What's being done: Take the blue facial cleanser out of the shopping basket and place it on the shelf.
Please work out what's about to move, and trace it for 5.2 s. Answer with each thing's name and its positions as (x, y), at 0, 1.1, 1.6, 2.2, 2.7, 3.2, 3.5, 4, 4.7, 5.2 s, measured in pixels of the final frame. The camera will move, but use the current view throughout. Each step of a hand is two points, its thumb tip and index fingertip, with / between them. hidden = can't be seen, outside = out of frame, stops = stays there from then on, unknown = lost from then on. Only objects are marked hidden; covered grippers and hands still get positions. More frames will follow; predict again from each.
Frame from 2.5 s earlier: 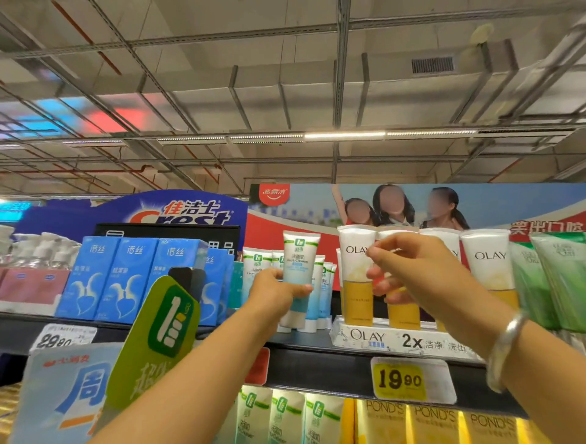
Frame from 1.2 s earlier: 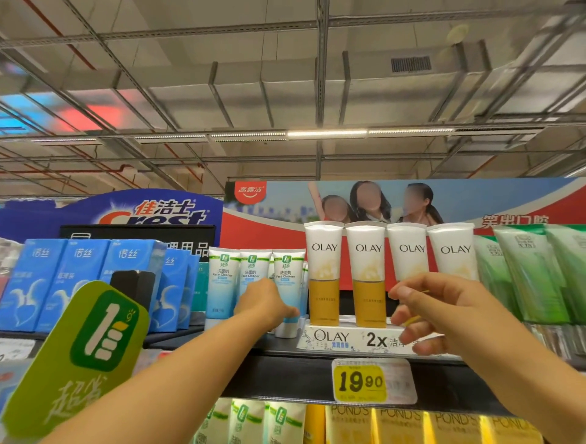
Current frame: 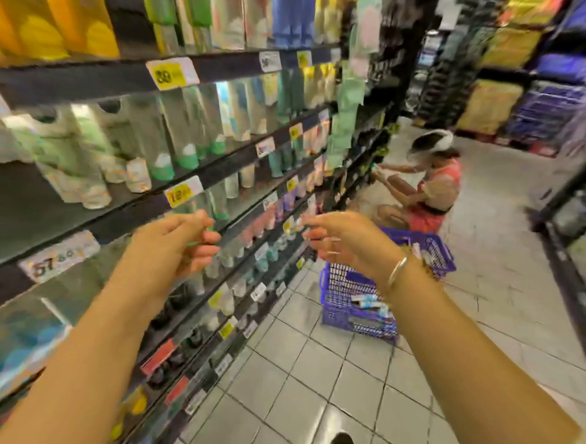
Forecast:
blue and white facial cleanser tube: hidden (394, 362) (394, 362) (394, 362) (397, 364) (380, 363) (375, 334) (371, 269) (367, 245) (370, 278)
blue and white facial cleanser tube: hidden (425, 358) (425, 358) (425, 358) (424, 358) (423, 363) (420, 348) (414, 275) (391, 218) (375, 216)
left hand: (203, 209)/(212, 221) (394, 269)/(399, 271) (382, 282)/(386, 282) (388, 347)/(391, 347) (398, 359)/(401, 362) (381, 351)/(375, 363) (378, 328)/(380, 333) (375, 264)/(376, 268) (371, 237)/(368, 242) (390, 269)/(367, 270)
right hand: (307, 218)/(307, 220) (460, 292)/(462, 291) (426, 309)/(426, 304) (419, 354)/(422, 355) (417, 362)/(424, 361) (414, 362)/(420, 365) (411, 348)/(414, 351) (407, 277)/(408, 273) (387, 222)/(385, 220) (372, 225)/(363, 223)

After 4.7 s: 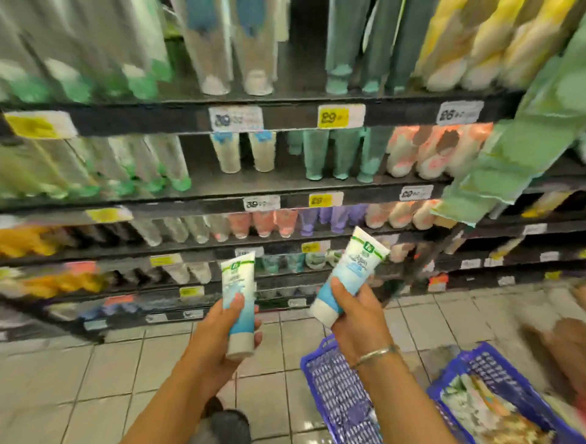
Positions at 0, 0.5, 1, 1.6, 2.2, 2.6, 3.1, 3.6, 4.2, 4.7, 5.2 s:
blue and white facial cleanser tube: (239, 305) outside hidden hidden hidden hidden hidden hidden hidden hidden hidden
blue and white facial cleanser tube: (349, 276) outside hidden hidden hidden hidden hidden hidden hidden hidden hidden
left hand: (244, 299)/(250, 300) outside unknown
right hand: (331, 280)/(332, 273) outside unknown

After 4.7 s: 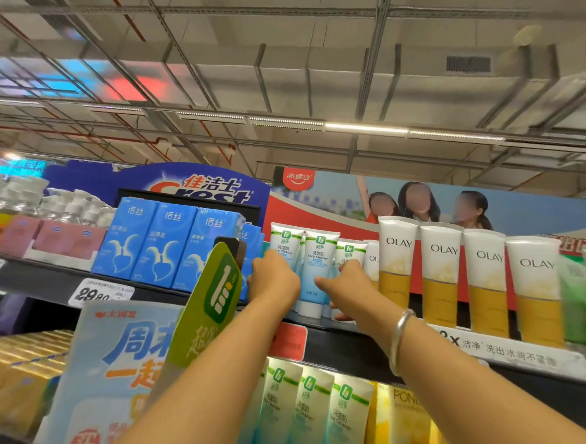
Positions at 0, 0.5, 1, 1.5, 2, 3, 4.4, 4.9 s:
blue and white facial cleanser tube: (284, 259) (326, 339) stops
blue and white facial cleanser tube: (316, 273) (355, 335) stops
left hand: (285, 273)/(274, 262) (304, 282)/(304, 290) outside unknown
right hand: (314, 275)/(332, 270) (351, 286)/(347, 295) unknown

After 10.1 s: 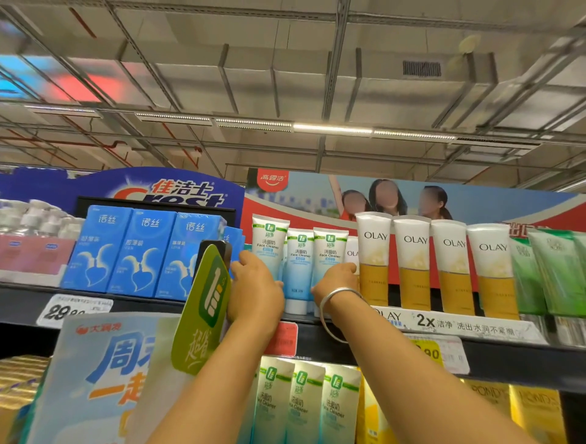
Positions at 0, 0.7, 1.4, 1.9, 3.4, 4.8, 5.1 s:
blue and white facial cleanser tube: (267, 256) (267, 253) (257, 249) stops
blue and white facial cleanser tube: (328, 266) (331, 262) (316, 253) stops
left hand: (278, 278)/(248, 261) (276, 276)/(247, 258) (282, 234)/(277, 226) outside unknown
right hand: (313, 283)/(342, 268) (318, 281)/(345, 271) (329, 241)/(323, 237) outside unknown

